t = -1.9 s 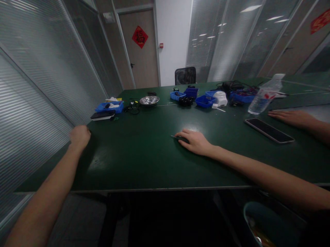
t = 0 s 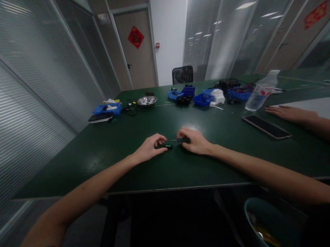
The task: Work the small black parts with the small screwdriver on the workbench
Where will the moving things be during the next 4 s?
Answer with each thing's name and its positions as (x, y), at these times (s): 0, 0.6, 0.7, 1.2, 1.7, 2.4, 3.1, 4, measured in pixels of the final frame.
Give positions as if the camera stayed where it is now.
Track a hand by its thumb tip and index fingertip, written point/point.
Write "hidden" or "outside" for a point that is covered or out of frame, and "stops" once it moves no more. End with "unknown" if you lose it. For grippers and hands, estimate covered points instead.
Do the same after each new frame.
right hand: (185, 144)/(179, 139) (185, 147)/(180, 143) (186, 147)/(180, 144) (186, 147)/(180, 144) (186, 147)/(180, 145) (184, 147)/(177, 145) (178, 148)/(176, 145) (178, 150)/(175, 147)

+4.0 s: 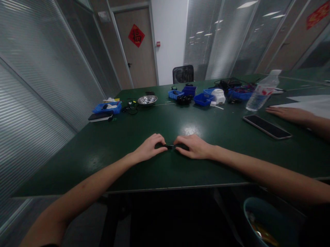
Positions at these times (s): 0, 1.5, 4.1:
small screwdriver: (180, 145) (185, 134) (184, 135)
small black plastic part: (163, 145) (168, 149) (86, 132)
left hand: (167, 149)/(165, 148) (169, 153)/(172, 151) (81, 132)/(79, 132)
right hand: (178, 150)/(175, 147) (182, 136)/(182, 134) (181, 138)/(180, 136)

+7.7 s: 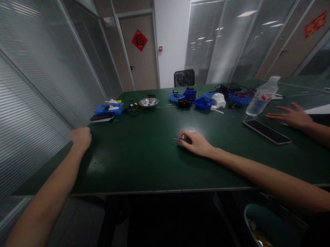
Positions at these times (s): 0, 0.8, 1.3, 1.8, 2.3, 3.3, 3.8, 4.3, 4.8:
small screwdriver: (184, 139) (183, 143) (183, 145) (182, 146) (181, 148) (181, 143) (181, 141) stops
small black plastic part: (105, 135) (157, 141) (163, 146) (161, 146) (163, 147) (162, 144) stops
tiny green piece: hidden hidden (167, 145) (165, 146) (166, 146) (173, 155) stops
left hand: (90, 133)/(87, 136) (162, 144)/(159, 143) (168, 150)/(165, 148) (167, 150)/(167, 146) (168, 151)/(167, 148) (167, 148)/(165, 146) (167, 150)/(167, 139) (166, 149)/(166, 142) (166, 147)/(164, 146)
right hand: (181, 141)/(180, 139) (179, 146)/(178, 142) (180, 148)/(178, 143) (179, 150)/(177, 146) (178, 152)/(176, 147) (179, 146)/(177, 142) (180, 143)/(178, 141) stops

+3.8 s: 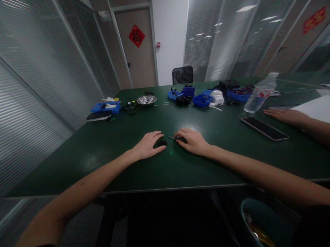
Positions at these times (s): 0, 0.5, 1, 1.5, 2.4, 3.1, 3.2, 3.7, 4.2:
small black plastic part: (161, 143) (161, 142) (161, 142) (166, 161) (83, 131) stops
left hand: (165, 148)/(165, 137) (164, 147)/(164, 140) (164, 145)/(162, 144) (167, 166)/(173, 164) (85, 132)/(82, 131) (78, 135)/(76, 135) (78, 135)/(76, 136) (81, 129)/(78, 130) (80, 129)/(79, 130)

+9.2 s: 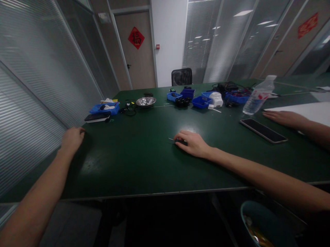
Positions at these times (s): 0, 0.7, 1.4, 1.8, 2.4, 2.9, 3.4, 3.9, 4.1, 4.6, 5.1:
small screwdriver: (179, 141) (179, 141) (179, 141) (180, 141) (179, 142) (178, 144) (179, 145) (179, 145) (179, 145) (178, 147) (178, 149)
small black plastic part: (83, 132) (85, 132) (83, 132) (83, 132) (102, 131) (163, 145) (160, 147) stops
left hand: (84, 132)/(84, 132) (85, 132)/(86, 131) (86, 132)/(85, 131) (86, 133)/(84, 134) (105, 133)/(103, 131) (168, 151)/(167, 148) (165, 151)/(164, 148) stops
right hand: (177, 143)/(175, 140) (177, 143)/(175, 141) (177, 143)/(175, 141) (177, 143)/(175, 141) (176, 144)/(175, 140) (176, 148)/(173, 144) (177, 148)/(174, 144) (178, 149)/(174, 145) (178, 149)/(175, 146) (177, 151)/(173, 147) (176, 152)/(171, 149)

